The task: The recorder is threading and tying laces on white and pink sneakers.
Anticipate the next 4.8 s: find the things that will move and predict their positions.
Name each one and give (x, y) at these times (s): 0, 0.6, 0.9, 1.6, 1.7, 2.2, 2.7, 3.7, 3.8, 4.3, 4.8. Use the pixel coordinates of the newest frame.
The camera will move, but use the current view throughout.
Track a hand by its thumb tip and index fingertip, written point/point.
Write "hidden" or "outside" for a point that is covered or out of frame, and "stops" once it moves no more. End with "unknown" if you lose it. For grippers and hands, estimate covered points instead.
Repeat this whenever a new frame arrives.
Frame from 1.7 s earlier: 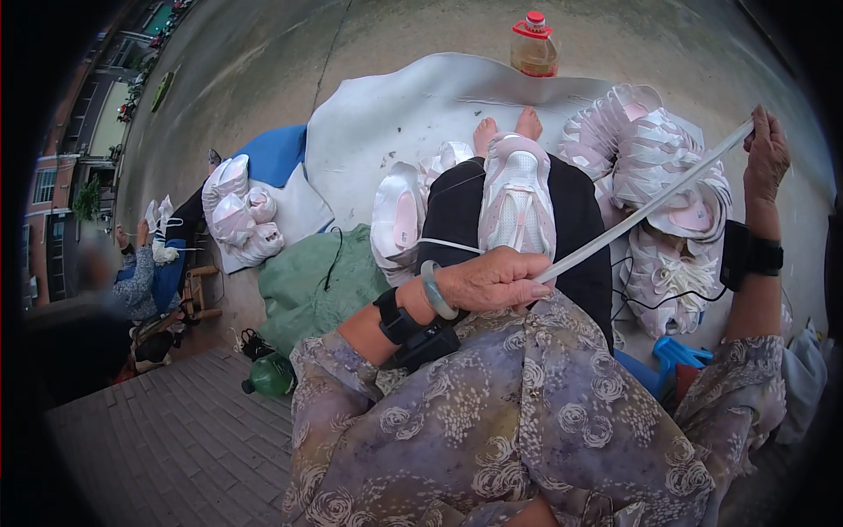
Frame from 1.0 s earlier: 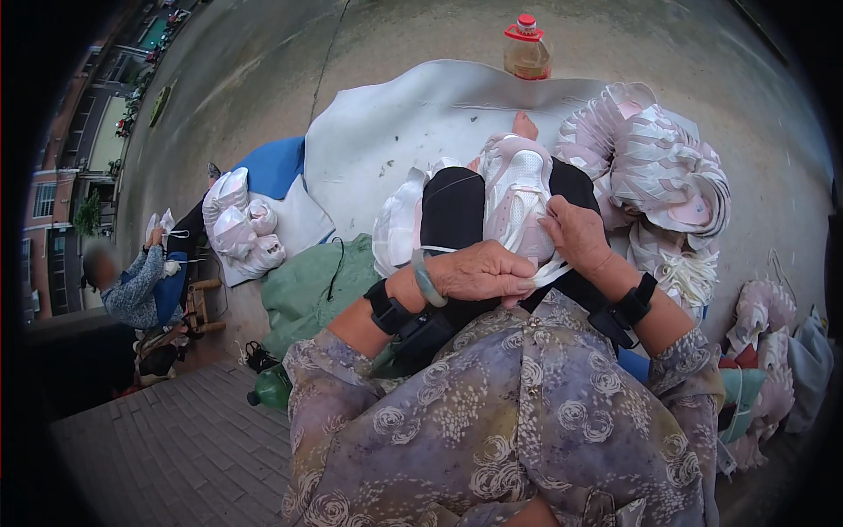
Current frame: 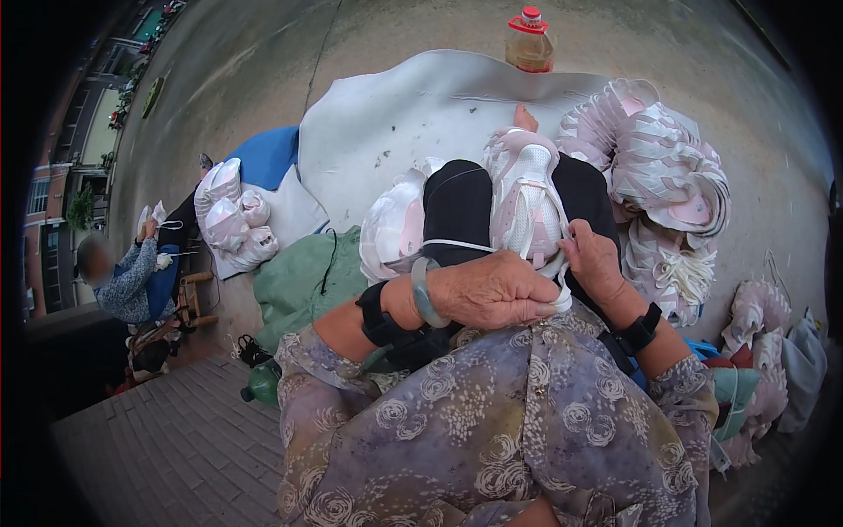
white flat shoelace: (558, 263) (558, 237) (562, 242) (554, 242) (562, 229) (525, 191) stops
left hand: (547, 312)/(531, 308) (597, 332)/(583, 322) (604, 344)/(593, 333) (598, 348)/(592, 340) (572, 357)/(568, 349) (293, 239)/(306, 253) (496, 220)/(499, 197) (245, 260)/(244, 258) (237, 257)/(236, 256) (471, 246)/(470, 268) (487, 177)/(491, 191)
right hand: (563, 243)/(574, 235) (561, 244)/(561, 232) (553, 244)/(549, 232) (530, 200)/(530, 197) (565, 187)/(560, 180) (690, 241)/(684, 240) (566, 210)/(561, 193) (765, 289)/(768, 283) (773, 287)/(776, 282) (572, 237)/(568, 243) (568, 177)/(566, 183)

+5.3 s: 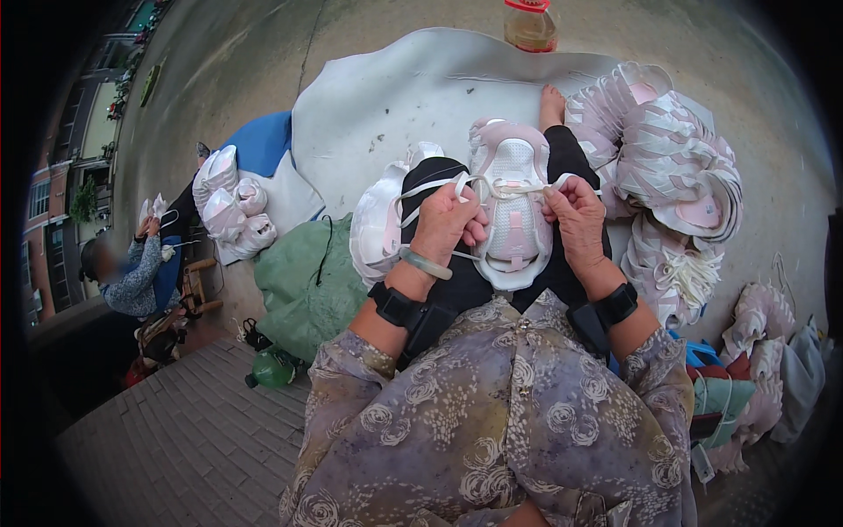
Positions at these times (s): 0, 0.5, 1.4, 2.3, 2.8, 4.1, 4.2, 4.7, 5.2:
white flat shoelace: (512, 190) (508, 190) (517, 191) (480, 179) (486, 182) (509, 194) (510, 194) (513, 196) (532, 185)
left hand: (477, 198)/(478, 198) (480, 194)/(481, 202) (491, 191)/(483, 181) (494, 210)/(485, 196) (489, 211)/(491, 188) (486, 201)/(480, 197) (486, 200)/(480, 198) (486, 186)/(482, 187) (513, 203)/(513, 195)
right hand: (548, 189)/(553, 193) (538, 200)/(543, 196) (529, 225)/(521, 211) (497, 201)/(505, 198) (495, 199)/(499, 198) (541, 228)/(541, 211) (540, 228)/(541, 214) (616, 274)/(618, 275) (520, 226)/(535, 182)

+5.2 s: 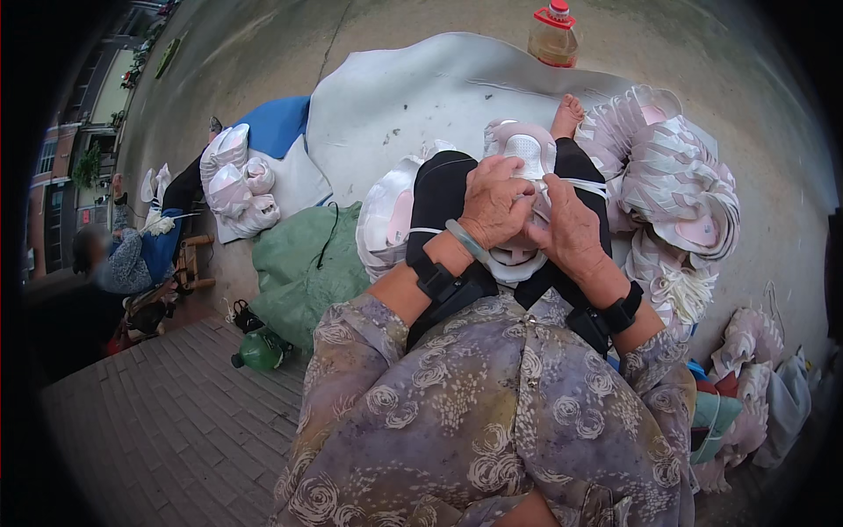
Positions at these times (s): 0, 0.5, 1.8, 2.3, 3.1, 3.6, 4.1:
white flat shoelace: (547, 184) (543, 187) (524, 194) (537, 192) (531, 195) stops
left hand: (527, 200)/(528, 192) (530, 210)/(532, 195) (453, 206)/(455, 184) (513, 212)/(518, 190) (498, 214)/(501, 208) (493, 210)/(496, 208) (424, 209)/(429, 208)
right hand: (532, 222)/(550, 181) (545, 212)/(552, 187) (558, 191)/(561, 178) (581, 188)/(583, 189) (556, 193)/(563, 206) (547, 185)/(554, 198) (548, 186)/(558, 194)

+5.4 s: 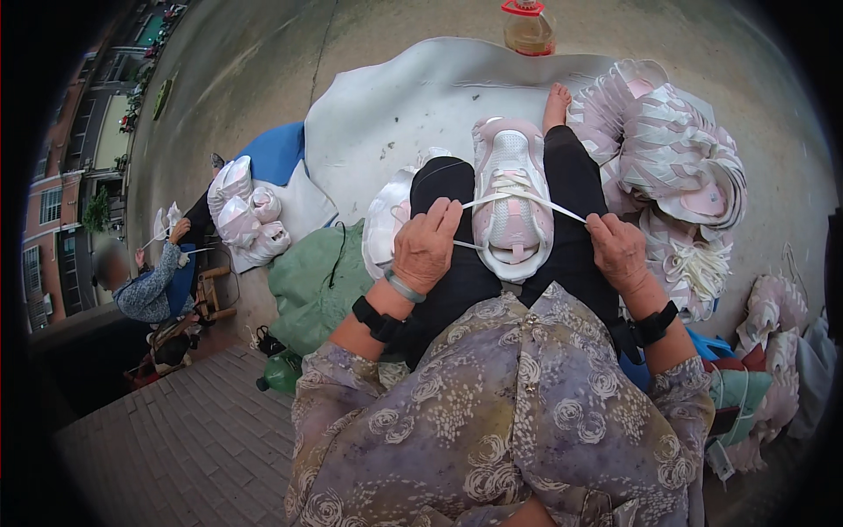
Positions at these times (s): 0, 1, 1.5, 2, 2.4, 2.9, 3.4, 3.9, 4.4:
left hand: (447, 228)/(455, 206) (279, 241)/(280, 241) (403, 208)/(404, 229) (471, 188)/(487, 192) (474, 203)/(482, 202) (480, 193)/(478, 196) (482, 186)/(479, 189) (490, 187)/(477, 185) (484, 187)/(478, 178)
right hand: (596, 230)/(594, 225) (733, 248)/(733, 248) (605, 212)/(601, 231) (552, 188)/(551, 198) (551, 189)/(551, 200) (541, 201)/(549, 199) (524, 212)/(515, 200) (508, 207)/(508, 198) (507, 200)/(503, 193)

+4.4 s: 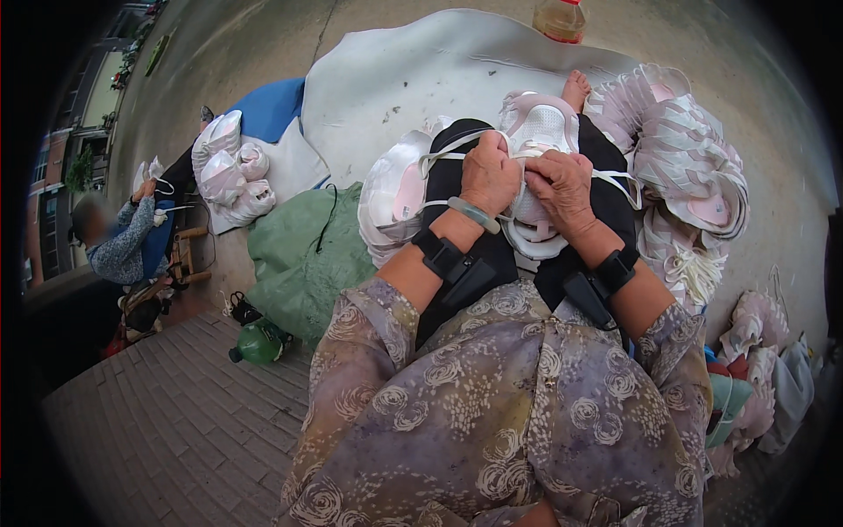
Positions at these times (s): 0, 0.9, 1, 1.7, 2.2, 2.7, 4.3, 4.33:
white flat shoelace: (529, 154) (544, 167) (542, 164) (541, 166) (543, 168) (568, 167) (535, 172) (536, 172)
left hand: (508, 159)/(502, 149) (459, 119)/(463, 124) (456, 124)/(462, 124) (504, 159)/(503, 158) (511, 168)/(510, 164) (540, 179)/(542, 169) (428, 198)/(426, 185) (454, 192)/(453, 178)
right hand: (531, 176)/(528, 167) (657, 245)/(658, 245) (689, 270)/(690, 269) (621, 232)/(627, 209) (638, 234)/(637, 232) (553, 217)/(575, 176) (561, 190)/(570, 174) (562, 184)/(571, 173)

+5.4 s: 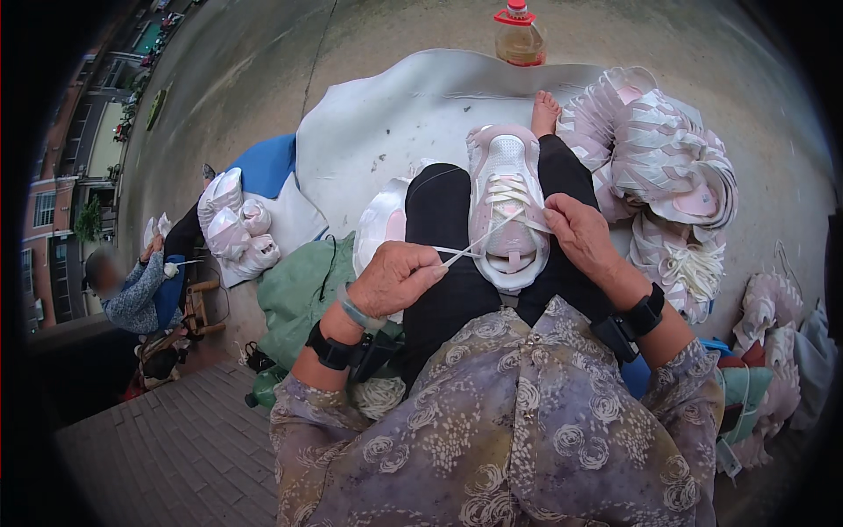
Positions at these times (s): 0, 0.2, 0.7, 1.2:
white flat shoelace: (508, 206) (502, 219) (497, 180) (564, 193)
left hand: (439, 277)/(430, 279) (461, 266)/(448, 267) (442, 184)/(452, 176) (554, 232)/(561, 224)
right hand: (549, 213)/(549, 204) (525, 197)/(519, 191) (521, 154)/(504, 174) (753, 136)/(729, 104)

